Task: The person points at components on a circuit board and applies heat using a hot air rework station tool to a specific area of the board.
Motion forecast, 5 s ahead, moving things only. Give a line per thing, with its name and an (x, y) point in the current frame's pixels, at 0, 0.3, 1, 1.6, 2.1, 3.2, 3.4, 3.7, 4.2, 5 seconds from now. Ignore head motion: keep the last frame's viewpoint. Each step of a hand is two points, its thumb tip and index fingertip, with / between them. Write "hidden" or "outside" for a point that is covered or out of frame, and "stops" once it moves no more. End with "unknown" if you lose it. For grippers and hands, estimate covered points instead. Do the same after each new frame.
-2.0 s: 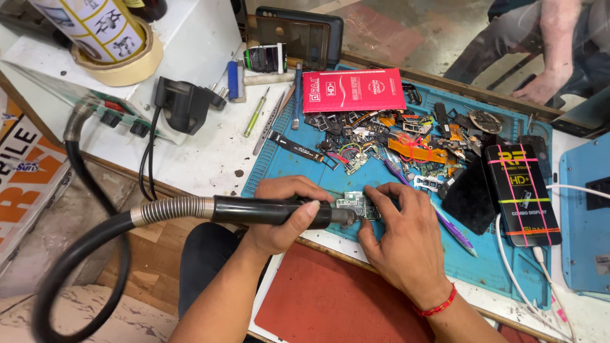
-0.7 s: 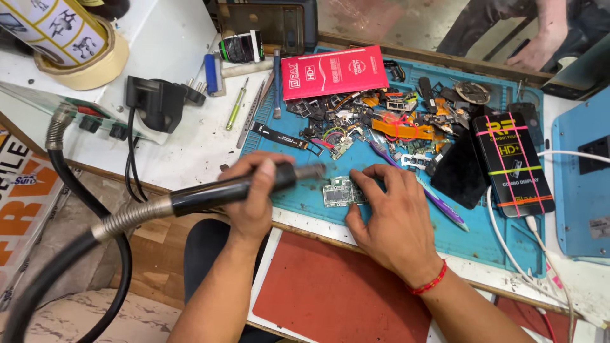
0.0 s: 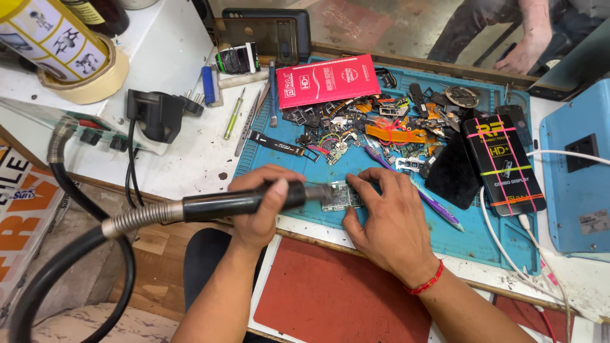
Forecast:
black hot air gun handpiece: (253, 200) (249, 196) (246, 201) (248, 203) (256, 208) (236, 196) (244, 192) (239, 195) (247, 196) (255, 201)
right hand: (350, 211)/(352, 179) (351, 213)/(352, 180) (352, 210)/(351, 175) (354, 206)/(354, 175) (352, 206)/(353, 175) (352, 211)/(349, 177) (352, 211)/(349, 177) (352, 211)/(348, 178) (351, 213)/(357, 166) (351, 207)/(356, 160)

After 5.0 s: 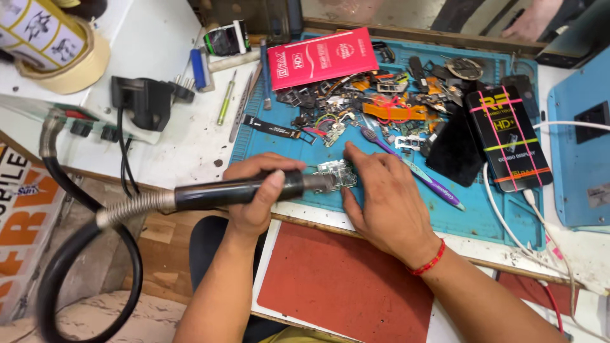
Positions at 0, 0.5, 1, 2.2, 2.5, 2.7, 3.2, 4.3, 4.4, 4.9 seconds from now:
black hot air gun handpiece: (248, 190) (242, 191) (235, 189) (232, 184) (238, 189) (237, 188) (246, 190) (243, 189) (238, 187) (232, 185)
left hand: (276, 170)/(290, 162) (265, 170)/(278, 163) (264, 166)/(275, 162) (263, 167)/(273, 164) (270, 173)/(281, 168) (271, 174)/(282, 170) (276, 175)/(285, 170) (275, 173)/(282, 168) (269, 163)/(277, 160) (265, 166)/(273, 163)
right hand: (346, 192)/(350, 143) (344, 192)/(347, 145) (345, 193)/(345, 159) (344, 196)/(339, 164) (351, 195)/(343, 161) stops

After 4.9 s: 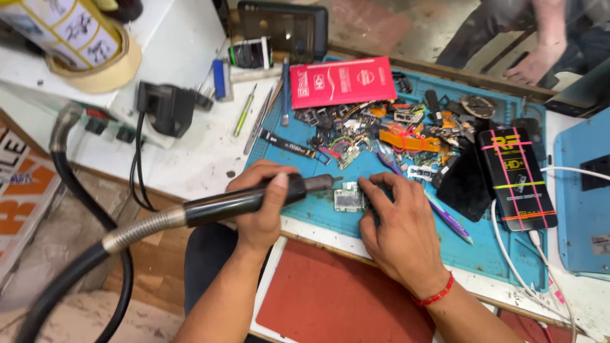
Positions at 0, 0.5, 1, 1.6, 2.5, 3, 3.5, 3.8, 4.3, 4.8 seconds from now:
black hot air gun handpiece: (254, 198) (259, 188) (256, 190) (257, 198) (247, 202) (256, 204) (258, 204) (254, 194) (263, 202) (266, 203)
small phone circuit board: (353, 198) (349, 207) (353, 203) (351, 206) (347, 210) (350, 207) (352, 205) (356, 204) (351, 204) (348, 207)
left hand: (289, 183)/(296, 181) (296, 178)/(301, 182) (289, 180)/(297, 180) (293, 191)/(300, 187) (285, 195)/(293, 191) (290, 199)/(298, 192) (293, 196)/(299, 189) (287, 189)/(298, 186) (295, 194)/(303, 187) (298, 191)/(304, 184)
right hand: (371, 218)/(365, 184) (354, 223)/(357, 187) (362, 220)/(363, 186) (361, 222)/(362, 188) (356, 230)/(358, 194) (360, 224)/(361, 191) (361, 221)/(364, 189) (362, 221)/(367, 190) (357, 222)/(363, 192) (357, 225)/(360, 192)

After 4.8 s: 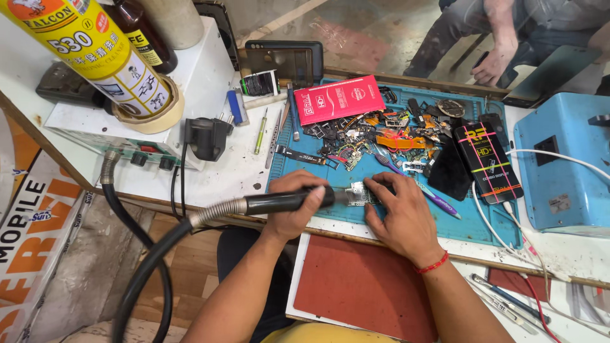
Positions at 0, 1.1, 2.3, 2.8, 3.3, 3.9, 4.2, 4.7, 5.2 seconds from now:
black hot air gun handpiece: (294, 200) (290, 198) (293, 195) (291, 195) (298, 196) (282, 194) (286, 199) (292, 199) (292, 201)
right hand: (368, 208)/(367, 181) (375, 203)/(378, 173) (369, 206)/(371, 178) (369, 204)/(371, 176) (369, 205)/(372, 176) (370, 200)/(376, 173) (371, 206)/(369, 177) stops

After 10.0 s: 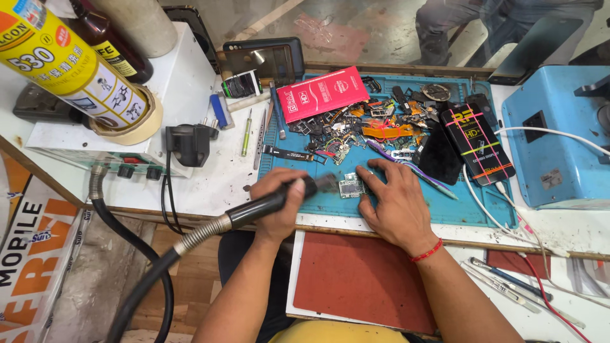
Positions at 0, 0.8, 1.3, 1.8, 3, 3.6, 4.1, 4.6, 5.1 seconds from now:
left hand: (301, 183)/(303, 176) (305, 182)/(307, 172) (305, 189)/(308, 179) (297, 196)/(300, 186) (298, 196)/(303, 186) (299, 197)/(304, 188) (298, 195)/(302, 189) (295, 189)/(295, 182) (306, 197)/(303, 185)

